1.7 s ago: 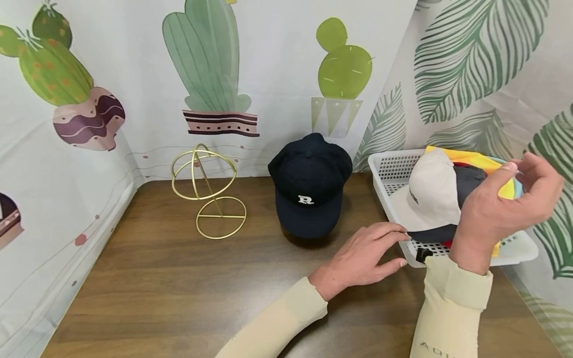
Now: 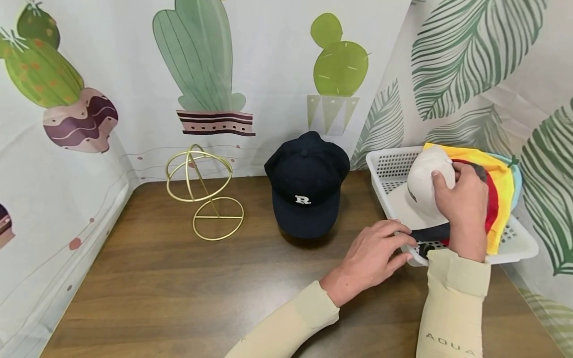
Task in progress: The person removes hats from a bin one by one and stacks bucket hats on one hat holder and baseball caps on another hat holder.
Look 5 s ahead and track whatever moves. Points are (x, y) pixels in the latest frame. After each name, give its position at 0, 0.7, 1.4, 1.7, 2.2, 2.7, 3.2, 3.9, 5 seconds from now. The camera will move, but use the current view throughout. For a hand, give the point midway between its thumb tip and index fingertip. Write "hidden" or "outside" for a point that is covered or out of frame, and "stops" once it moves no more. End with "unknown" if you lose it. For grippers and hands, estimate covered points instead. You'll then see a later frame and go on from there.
white baseball cap with COLORADO lettering: (424, 190) (424, 191) (426, 189) (427, 188) (431, 186) (437, 185) (443, 183) (442, 183) (431, 188)
right hand: (439, 166) (438, 173) (444, 167) (446, 166) (455, 162) (464, 160) (470, 161) (473, 161) (463, 166)

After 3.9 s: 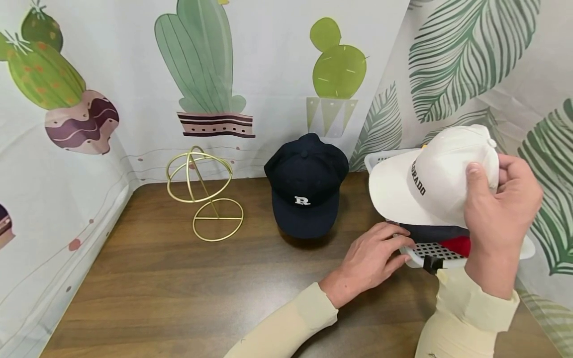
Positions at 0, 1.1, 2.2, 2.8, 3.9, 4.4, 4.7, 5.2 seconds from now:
white baseball cap with COLORADO lettering: (437, 181) (425, 184) (405, 188) (401, 192) (372, 200) (373, 198) (371, 195) (356, 166)
left hand: (404, 249) (403, 251) (333, 234) (319, 207) (324, 216) (320, 215) (319, 215) (311, 205)
right hand: (469, 162) (459, 167) (447, 167) (445, 169) (407, 169) unknown

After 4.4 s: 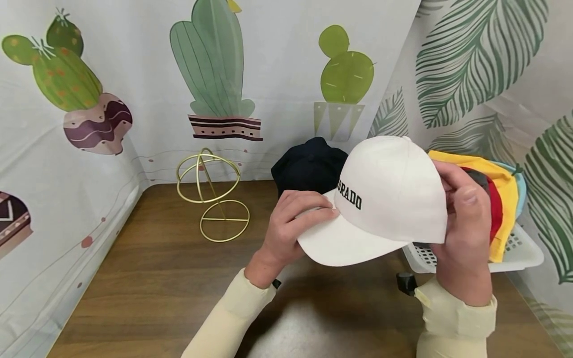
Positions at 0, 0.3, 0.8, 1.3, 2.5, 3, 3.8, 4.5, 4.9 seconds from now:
white baseball cap with COLORADO lettering: (380, 201) (377, 197) (363, 169) (361, 161) (344, 164) (342, 163) (338, 164) (343, 166) (342, 172)
left hand: (327, 216) (326, 216) (318, 207) (320, 203) (296, 194) (284, 191) (268, 188) (290, 205) (298, 209)

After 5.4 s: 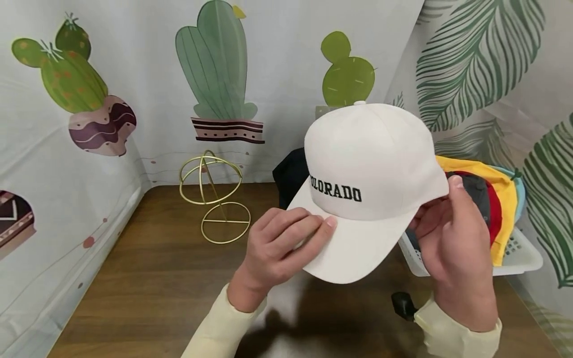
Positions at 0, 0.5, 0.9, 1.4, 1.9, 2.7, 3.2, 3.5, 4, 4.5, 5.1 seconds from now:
white baseball cap with COLORADO lettering: (367, 183) (382, 195) (384, 198) (388, 199) (375, 207) (344, 201) (340, 191) (338, 187) (329, 180) (323, 179) (320, 182)
left hand: (321, 224) (349, 245) (351, 250) (327, 228) (293, 181) (282, 166) (281, 158) (280, 160) (278, 156) (278, 154) (277, 162)
right hand: (427, 169) (431, 170) (430, 164) (438, 164) (419, 169) (392, 157) (386, 149) (382, 146) (371, 138) (361, 135) (351, 147)

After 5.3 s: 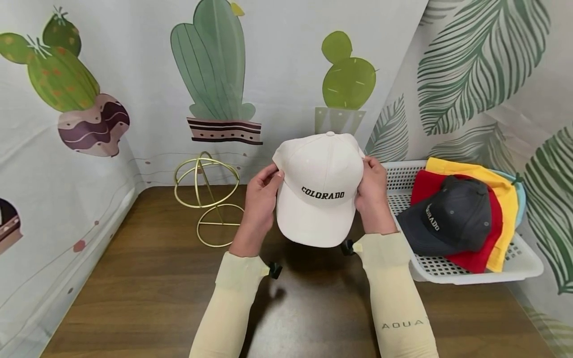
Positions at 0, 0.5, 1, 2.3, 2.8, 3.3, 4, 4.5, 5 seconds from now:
left hand: (276, 168) (276, 164) (276, 173) (275, 179) (273, 183) (272, 183) (270, 182) (269, 179) (272, 175)
right hand: (351, 157) (346, 163) (342, 172) (348, 181) (349, 184) (351, 186) (349, 187) (354, 186) (372, 179)

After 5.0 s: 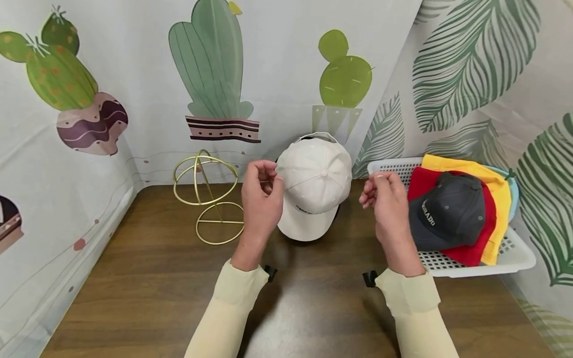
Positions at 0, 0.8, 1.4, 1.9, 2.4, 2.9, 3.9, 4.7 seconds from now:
left hand: (270, 172) (308, 188) (350, 218) (373, 233) (394, 242) (406, 254) (405, 259) unknown
right hand: (369, 176) (439, 165) (483, 175) (502, 175) (485, 173) (474, 180) (462, 189) (461, 187)

